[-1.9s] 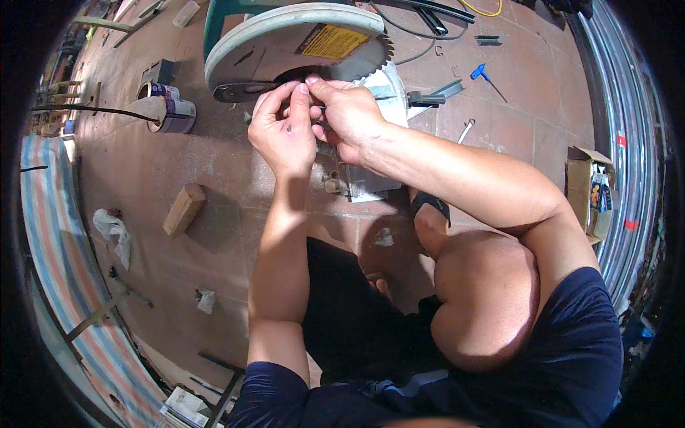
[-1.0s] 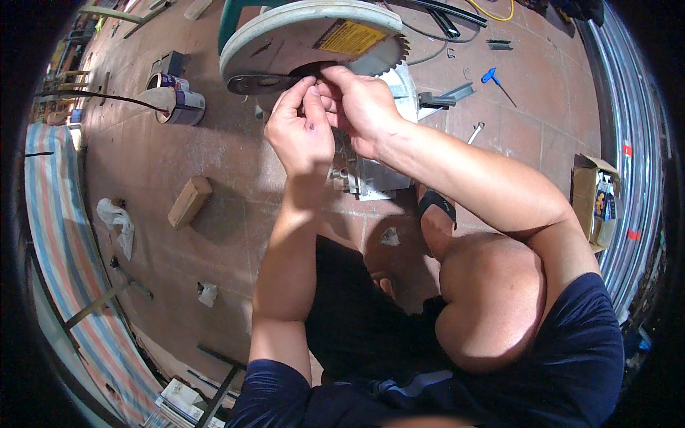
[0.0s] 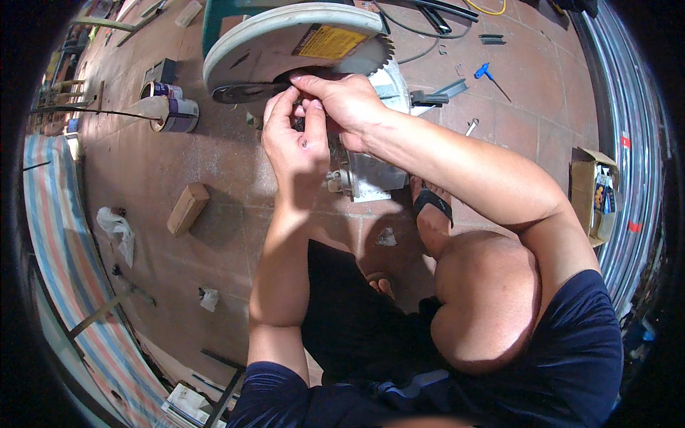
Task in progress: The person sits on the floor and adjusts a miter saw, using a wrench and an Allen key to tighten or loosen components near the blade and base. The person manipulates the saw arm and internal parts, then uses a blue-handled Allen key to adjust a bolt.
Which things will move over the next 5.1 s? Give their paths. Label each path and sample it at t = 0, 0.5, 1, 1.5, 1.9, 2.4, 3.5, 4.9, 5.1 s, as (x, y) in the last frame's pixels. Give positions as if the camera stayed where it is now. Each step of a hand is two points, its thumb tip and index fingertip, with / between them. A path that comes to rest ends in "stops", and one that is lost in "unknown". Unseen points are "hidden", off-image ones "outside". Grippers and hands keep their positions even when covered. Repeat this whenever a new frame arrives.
left hand: (312, 102)/(303, 86) (320, 112)/(299, 87) (333, 114)/(310, 90) (283, 107)/(270, 96) (272, 106)/(265, 99) (271, 108)/(268, 101) (291, 107)/(283, 96) (297, 114)/(271, 92) (298, 109)/(272, 88)
right hand: (299, 72)/(298, 93) (306, 78)/(306, 97) (302, 81)/(304, 94) (308, 78)/(304, 87) (310, 80)/(289, 95) (314, 80)/(301, 92) (297, 79)/(298, 93) (296, 85)/(295, 102) (295, 87)/(297, 106)

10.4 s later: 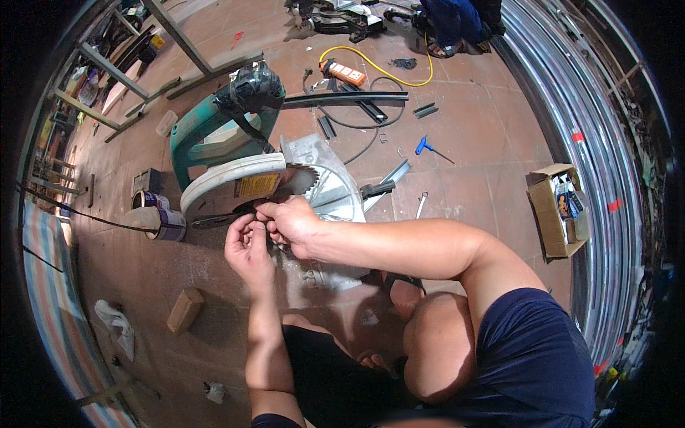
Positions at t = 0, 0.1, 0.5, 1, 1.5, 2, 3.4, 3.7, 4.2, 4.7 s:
left hand: (258, 223)/(251, 215) (259, 224)/(251, 215) (257, 226)/(249, 215) (258, 224)/(250, 216) (252, 225)/(245, 217) (255, 226)/(247, 217) (247, 228)/(241, 220) (251, 229)/(244, 220) (249, 228)/(240, 219) (254, 224)/(224, 220)

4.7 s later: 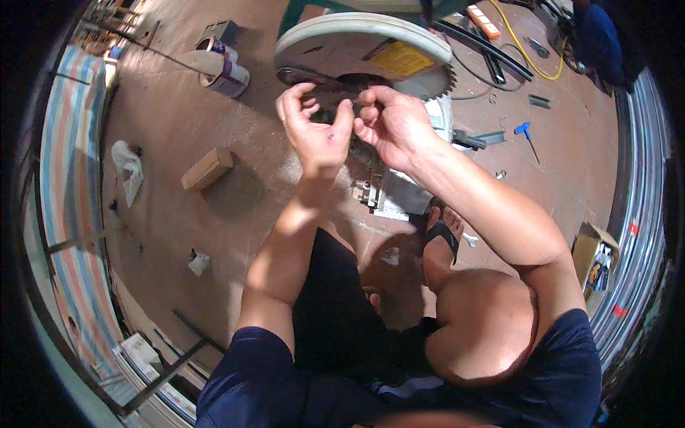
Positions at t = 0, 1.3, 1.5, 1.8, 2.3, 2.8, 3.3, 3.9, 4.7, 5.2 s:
green and gray miter saw: (367, 58) (371, 63) (370, 65) (371, 75) (383, 81) (402, 83) (428, 89) (430, 95) (422, 86) (406, 92)
flat metal hand tool: hidden hidden hidden (484, 220) (571, 101) outside (498, 34) (509, 53) (499, 28) (501, 48)
left hand: (344, 104)/(312, 85) (373, 98)/(286, 78) (366, 98)/(290, 71) (360, 108)/(302, 66) (347, 114)/(319, 69) (357, 121)/(333, 71) (292, 102)/(287, 100) (286, 99)/(289, 96) (323, 97)/(319, 91) (377, 110)/(343, 68)
right hand: (369, 88)/(366, 96) (471, 234)/(475, 227) (478, 236)/(483, 230) (497, 228)/(496, 214) (558, 114)/(559, 129) (486, 15)/(495, 11) (502, 55)/(516, 58) (502, 67)/(512, 67) (495, 46)/(511, 45) (493, 65)/(511, 61)

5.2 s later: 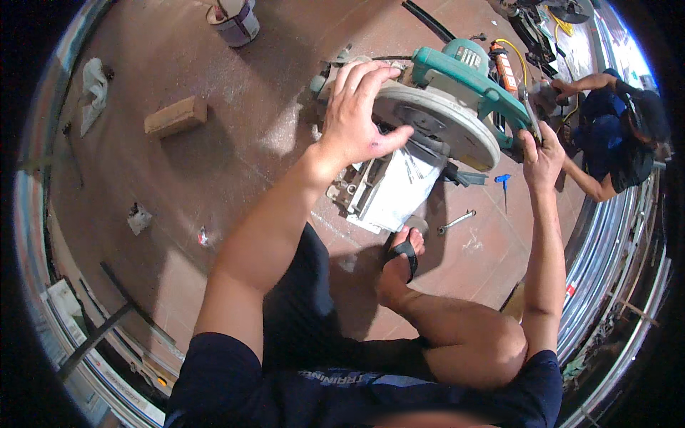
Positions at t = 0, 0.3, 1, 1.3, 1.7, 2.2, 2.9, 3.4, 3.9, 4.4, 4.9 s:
green and gray miter saw: (439, 120) (446, 117) (433, 122) (437, 116) (444, 105) (450, 105) (451, 117) (420, 86) (402, 66) (420, 74) (421, 77)
flat metal hand tool: (532, 117) (528, 122) (530, 153) (539, 128) (542, 86) hidden hidden hidden hidden (504, 145) (497, 143)
left hand: (404, 126)/(394, 71) (412, 114)/(378, 46) (412, 125)/(383, 78) (427, 131)/(396, 74) (410, 123)/(404, 89) (382, 98)/(398, 74) (394, 108)/(405, 83) (372, 86)/(380, 46) (349, 69)/(358, 30) (351, 70)/(362, 34) (356, 74)/(368, 36)
right hand: (519, 128)/(532, 129) (516, 133)/(531, 133) (514, 147)/(520, 147) (522, 134)/(534, 136) (529, 104)/(545, 103) (528, 73)/(545, 78) (526, 114)/(545, 107) unknown

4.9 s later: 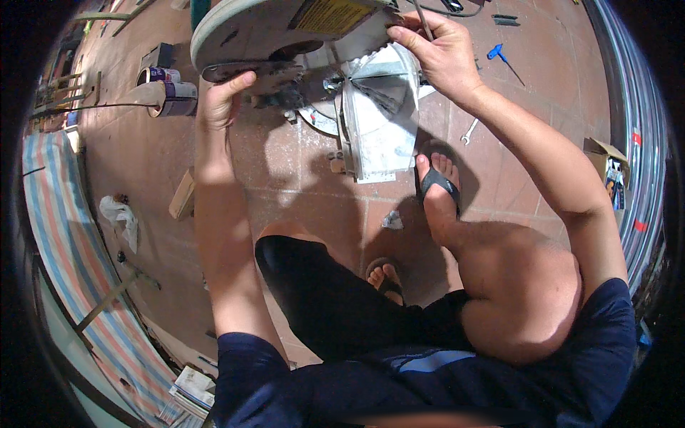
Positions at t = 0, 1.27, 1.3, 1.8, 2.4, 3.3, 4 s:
green and gray miter saw: (298, 30) (316, 36) (314, 34) (326, 31) (335, 33) (337, 39) (347, 36)
flat metal hand tool: (423, 20) (416, 48) (415, 46) outside hidden hidden hidden
left hand: (251, 74)/(239, 39) (267, 67)/(256, 36) (265, 68)/(255, 37) (274, 69)/(266, 38) (275, 68)/(273, 34) (220, 8)/(265, 14) (272, 36)/(270, 14)
right hand: (390, 31)/(389, 24) (386, 54)/(388, 53) (386, 55)/(387, 51) outside outside outside outside

